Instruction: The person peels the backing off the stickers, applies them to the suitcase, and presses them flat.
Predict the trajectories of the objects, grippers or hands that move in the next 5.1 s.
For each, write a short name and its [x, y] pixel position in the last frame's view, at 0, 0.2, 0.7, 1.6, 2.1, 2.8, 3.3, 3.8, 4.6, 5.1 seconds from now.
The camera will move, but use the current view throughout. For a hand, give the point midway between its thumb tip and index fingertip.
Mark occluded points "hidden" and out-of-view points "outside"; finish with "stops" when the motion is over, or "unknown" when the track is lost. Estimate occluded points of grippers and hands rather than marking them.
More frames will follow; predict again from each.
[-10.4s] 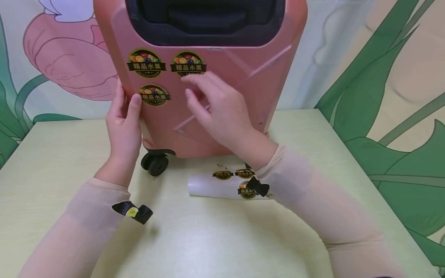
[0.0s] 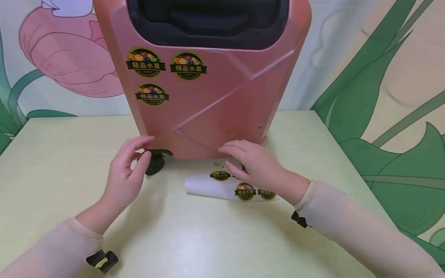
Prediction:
white sticker backing sheet: [228, 187] [228, 187] [228, 187] [222, 186] [222, 187] [224, 195] [231, 183] [227, 187] [225, 187] [223, 187]
round black and gold fruit sticker: [220, 176] [220, 176] [220, 176] [220, 176] [219, 175] [215, 189] [217, 181] [216, 179] [215, 183] [212, 181]
left hand: [158, 146] [175, 163] [187, 172] [203, 167] [204, 172] [206, 193] [210, 187] stops
right hand: [222, 155] [227, 168] [225, 177] [219, 178] [219, 180] [214, 189] [211, 186] stops

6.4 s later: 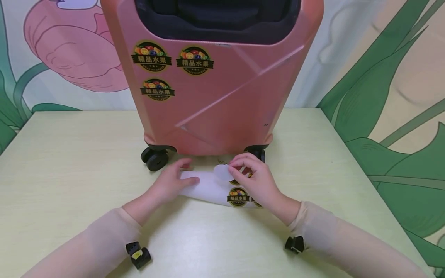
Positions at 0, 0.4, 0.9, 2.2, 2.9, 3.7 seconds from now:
round black and gold fruit sticker: [223, 173] [218, 168] [221, 160] [212, 155] [208, 133] [196, 101]
left hand: [198, 167] [211, 170] [213, 163] [197, 149] [161, 56] [171, 33]
right hand: [228, 167] [223, 168] [219, 168] [227, 156] [224, 137] [214, 109]

